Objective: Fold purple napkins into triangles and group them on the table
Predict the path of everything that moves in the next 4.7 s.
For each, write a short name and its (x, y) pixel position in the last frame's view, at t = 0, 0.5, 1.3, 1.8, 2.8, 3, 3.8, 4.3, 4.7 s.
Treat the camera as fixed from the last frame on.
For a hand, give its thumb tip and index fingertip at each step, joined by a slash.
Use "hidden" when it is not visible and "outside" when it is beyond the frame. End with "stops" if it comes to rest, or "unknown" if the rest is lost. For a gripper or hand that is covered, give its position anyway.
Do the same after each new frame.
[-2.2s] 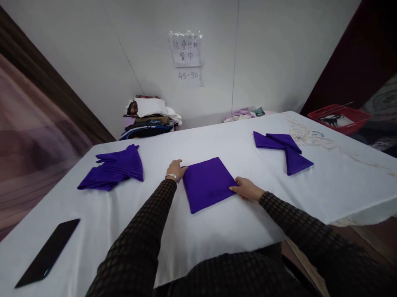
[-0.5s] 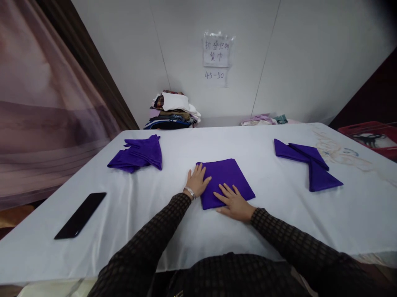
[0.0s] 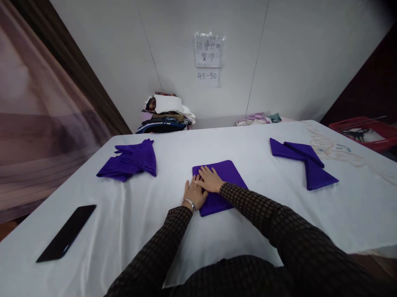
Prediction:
right hand: (195, 180)/(198, 171) (209, 175)/(215, 166) (217, 172)/(223, 164) (217, 171)/(227, 163) (214, 170)/(220, 163) (202, 191)/(207, 177) (208, 198)/(210, 184) (200, 201)/(198, 186) (193, 195)/(192, 182)

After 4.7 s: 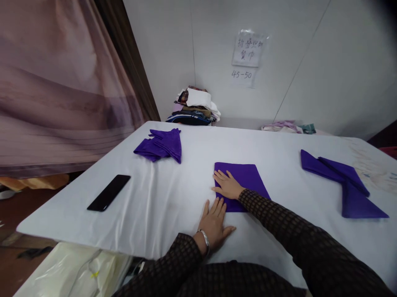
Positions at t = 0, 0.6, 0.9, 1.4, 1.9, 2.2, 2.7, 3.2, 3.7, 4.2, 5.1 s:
left hand: (235, 228)/(228, 205) (237, 230)/(228, 205) (236, 229)/(227, 204) (233, 224)/(226, 203) (233, 224)/(226, 202) (233, 224)/(226, 202) (235, 222)/(227, 202) (246, 228)/(237, 203) (227, 202)/(221, 186) (232, 208)/(232, 193) (231, 210)/(232, 195)
right hand: (212, 188)/(212, 176) (210, 176)/(211, 167) (209, 175)/(211, 166) (230, 216)/(232, 195) (262, 215)/(265, 196) (236, 226)/(237, 201) (250, 225)/(246, 204) (250, 225)/(245, 205) unknown

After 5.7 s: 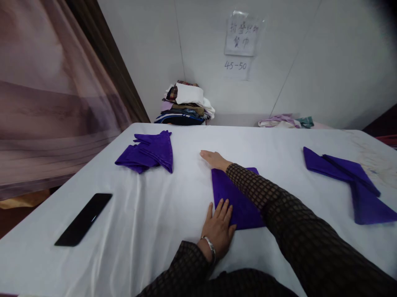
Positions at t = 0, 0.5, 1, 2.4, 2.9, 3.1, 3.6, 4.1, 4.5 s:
right hand: (201, 157)/(199, 155) (203, 176)/(204, 163) (209, 169)/(211, 157) (254, 168)/(253, 170) (256, 167)/(254, 164) (236, 173)/(237, 162) (236, 178)/(242, 169) (240, 179)/(246, 169) (240, 180)/(246, 170)

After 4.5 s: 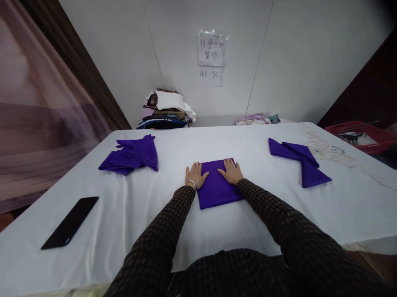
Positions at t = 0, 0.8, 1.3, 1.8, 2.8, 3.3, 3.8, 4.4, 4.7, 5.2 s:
purple cloth napkin: (219, 183) (219, 183) (219, 183) (219, 183) (217, 180) (212, 188) (207, 191) (240, 201) (236, 203) (228, 199)
left hand: (208, 171)/(202, 164) (208, 170)/(202, 163) (222, 196)/(216, 183) (224, 197)/(217, 182) (208, 196)/(216, 195) (212, 221)/(221, 209) (198, 219)/(209, 214) (213, 218)/(224, 218) (211, 236)/(220, 224) (212, 234)/(212, 215)
right hand: (218, 169)/(224, 161) (216, 197)/(219, 182) (220, 196)/(219, 183) (241, 197)/(241, 183) (244, 201)/(234, 194) (226, 218)/(220, 217) (238, 198)/(229, 196) (277, 224)/(264, 222) (261, 210)/(251, 204) (221, 183)/(216, 178)

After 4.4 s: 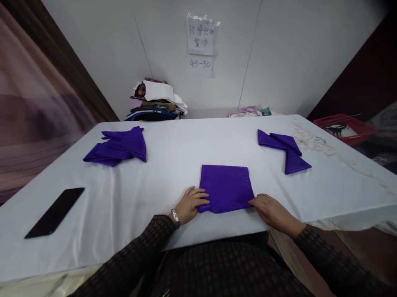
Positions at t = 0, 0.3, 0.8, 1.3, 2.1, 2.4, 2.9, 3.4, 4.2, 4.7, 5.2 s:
purple cloth napkin: (225, 187) (220, 189) (213, 187) (210, 185) (209, 186) (209, 185) (208, 184) (207, 184) (209, 183) stops
left hand: (200, 205)/(210, 204) (197, 220)/(206, 209) (198, 219)/(199, 201) (196, 216)/(198, 202) (202, 171)/(203, 175) (200, 170)/(202, 175) (200, 170)/(201, 175) (202, 169)/(202, 176) (202, 171)/(202, 176) (201, 171)/(200, 169) (201, 171)/(200, 166)
right hand: (258, 207)/(246, 205) (243, 194)/(234, 190) (209, 172)/(204, 168) (207, 173)/(202, 165) (207, 171)/(204, 166) (206, 168)/(206, 170) (206, 168)/(205, 170) (204, 168)/(204, 169) (203, 189)/(199, 181) (204, 187)/(201, 180) (241, 168)/(240, 162)

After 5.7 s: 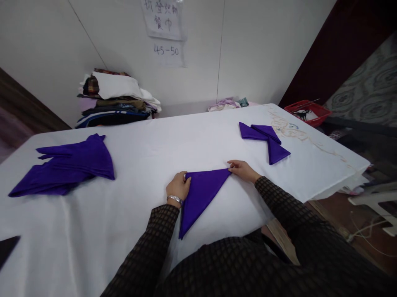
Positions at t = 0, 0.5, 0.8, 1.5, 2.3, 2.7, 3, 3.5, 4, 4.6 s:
left hand: (189, 178)/(187, 173) (189, 177)/(187, 172) (189, 178)/(187, 173) (189, 178)/(188, 173) (189, 178)/(188, 173) (190, 177)/(188, 173) (188, 177)/(188, 173) (180, 188)/(180, 185) (184, 237)/(180, 231) (177, 238)/(180, 237)
right hand: (229, 170)/(226, 164) (230, 170)/(227, 164) (230, 172)/(227, 167) (234, 174)/(231, 166) (235, 172)/(233, 166) (235, 169)/(231, 164) (188, 193)/(186, 176) stops

